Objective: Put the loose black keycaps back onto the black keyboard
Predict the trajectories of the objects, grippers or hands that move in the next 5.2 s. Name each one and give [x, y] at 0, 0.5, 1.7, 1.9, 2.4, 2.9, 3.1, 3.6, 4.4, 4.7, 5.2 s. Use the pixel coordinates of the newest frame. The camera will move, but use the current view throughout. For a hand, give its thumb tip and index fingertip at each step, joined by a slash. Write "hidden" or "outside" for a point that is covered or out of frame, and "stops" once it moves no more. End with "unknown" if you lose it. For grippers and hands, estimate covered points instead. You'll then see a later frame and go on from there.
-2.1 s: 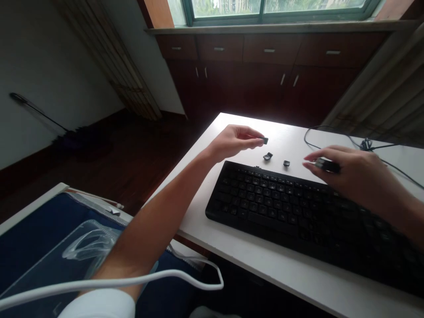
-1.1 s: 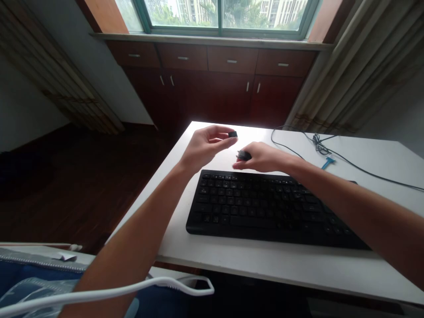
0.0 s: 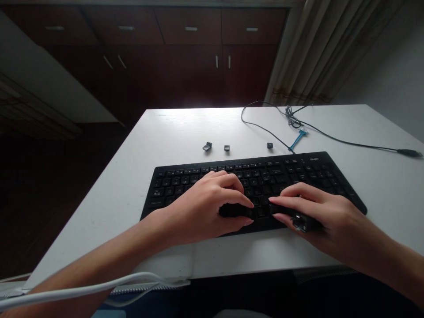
black keycap: [250, 214] [250, 214] [245, 195] [246, 195] [245, 195] [245, 192] stops
black keycap: [273, 208] [267, 209] [260, 212] [260, 212] hidden hidden hidden hidden hidden hidden hidden
dark handheld tool: [304, 223] [300, 227] [296, 237] [295, 239] [309, 229] [292, 228] [305, 225] [367, 211] [276, 224] stops
left hand: [250, 221]/[255, 210] [250, 220]/[256, 211] [246, 202]/[249, 193] [246, 202]/[249, 193] [246, 202]/[249, 193] [245, 199]/[248, 190] [245, 198]/[248, 188] [245, 199]/[248, 190] [245, 198]/[248, 189] stops
right hand: [285, 219]/[270, 202] [296, 215]/[268, 205] [283, 222]/[265, 216] [283, 223]/[265, 217] [278, 219]/[269, 209] [317, 183]/[353, 230] [301, 167]/[338, 231] [302, 182]/[338, 243] [261, 220]/[247, 211] [261, 220]/[248, 212] [260, 225]/[251, 215]

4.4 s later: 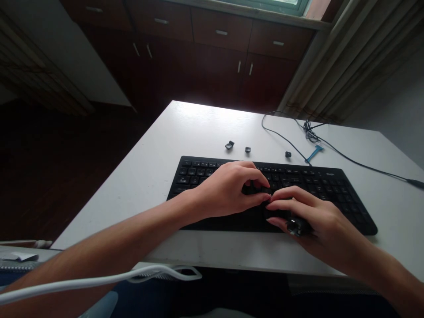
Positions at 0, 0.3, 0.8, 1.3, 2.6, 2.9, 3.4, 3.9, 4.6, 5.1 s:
black keycap: [268, 191] [267, 190] [267, 190] [267, 165] [276, 198] [279, 205] [280, 201] [310, 183] [286, 200] [286, 203]
dark handheld tool: [297, 226] [296, 225] [296, 225] hidden [321, 231] [326, 236] [328, 225] [349, 218] [321, 228] [325, 229]
left hand: [268, 197]/[270, 190] [268, 196]/[270, 189] [269, 195]/[270, 187] [275, 172]/[269, 165] [280, 210]/[276, 194] [278, 210]/[281, 200] [277, 207]/[276, 203] [281, 205]/[282, 192] [285, 211]/[286, 196] [286, 215]/[286, 199]
right hand: [280, 220]/[269, 210] [280, 220]/[269, 211] [280, 224]/[272, 214] [339, 177]/[358, 238] [292, 213]/[283, 194] [293, 217]/[285, 205] [295, 213]/[288, 198] [321, 183]/[299, 179] [294, 199]/[280, 198] [295, 202]/[282, 199]

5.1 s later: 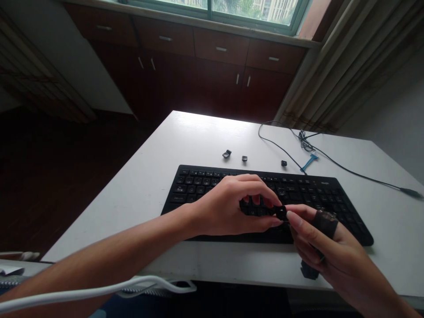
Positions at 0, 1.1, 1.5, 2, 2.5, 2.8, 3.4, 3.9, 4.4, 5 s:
dark handheld tool: [319, 240] [327, 239] [329, 237] [329, 238] [328, 237] [327, 237] [329, 239] [332, 241] stops
right hand: [289, 212]/[278, 209] [291, 216]/[275, 204] [291, 216]/[274, 203] [290, 215]/[274, 203] [290, 214]/[273, 203] [289, 213]/[274, 200] [291, 214]/[273, 204] [292, 217]/[274, 205] [294, 222]/[274, 204] [294, 222]/[275, 203]

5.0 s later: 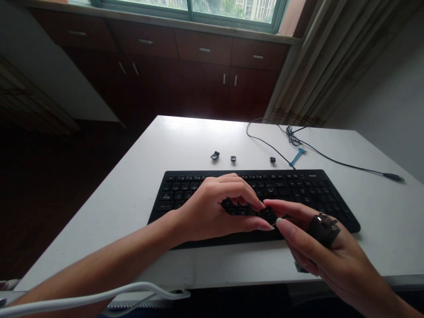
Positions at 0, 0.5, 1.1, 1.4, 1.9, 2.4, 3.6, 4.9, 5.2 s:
black keycap: [268, 216] [269, 215] [275, 217] [275, 217] [271, 222] [269, 223] [267, 241] [270, 228] [265, 214]
dark handheld tool: [319, 237] [319, 237] [310, 231] [314, 234] [313, 240] [312, 242] [313, 249] [330, 250] [306, 240]
left hand: [269, 232]/[263, 212] [269, 231]/[265, 212] [265, 224]/[290, 212] [266, 225]/[281, 214] [266, 239]/[282, 218] [262, 238]/[273, 215] [257, 251]/[287, 235] [263, 233]/[274, 222] [261, 221]/[264, 213]
right hand: [280, 220]/[264, 201] [278, 220]/[264, 203] [272, 221]/[278, 211] [275, 222]/[275, 215] [278, 223]/[274, 225] [275, 223]/[268, 218] [275, 243]/[271, 244] [276, 239]/[277, 227] [272, 227]/[269, 211]

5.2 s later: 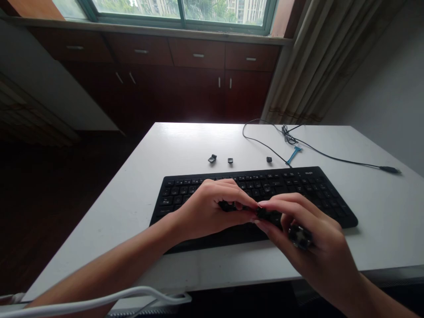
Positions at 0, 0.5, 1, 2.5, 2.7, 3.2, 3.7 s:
black keycap: [261, 213] [284, 198] [262, 224] [263, 221] [262, 221] [262, 222] hidden
dark handheld tool: [300, 236] [323, 222] [293, 246] [296, 246] [297, 245] [297, 248] [288, 251]
left hand: [257, 220]/[260, 213] [257, 217]/[264, 215] [255, 216]/[254, 216] [257, 228]/[258, 227] [257, 228]/[259, 226] [257, 226]/[257, 225] [257, 230]/[258, 226]
right hand: [268, 225]/[263, 209] [296, 210]/[282, 195] [281, 231]/[266, 229] [282, 229]/[263, 216] [285, 227]/[264, 220] [285, 228]/[263, 218] [285, 230]/[260, 215]

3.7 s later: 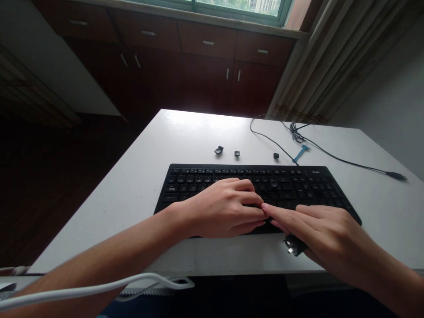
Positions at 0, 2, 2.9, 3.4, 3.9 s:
dark handheld tool: [294, 245] hidden [294, 147] [302, 153] [302, 151]
left hand: [263, 222]/[264, 219] [216, 124]/[221, 122] [219, 155]/[221, 146] [224, 156]/[225, 149] [224, 152]/[228, 152]

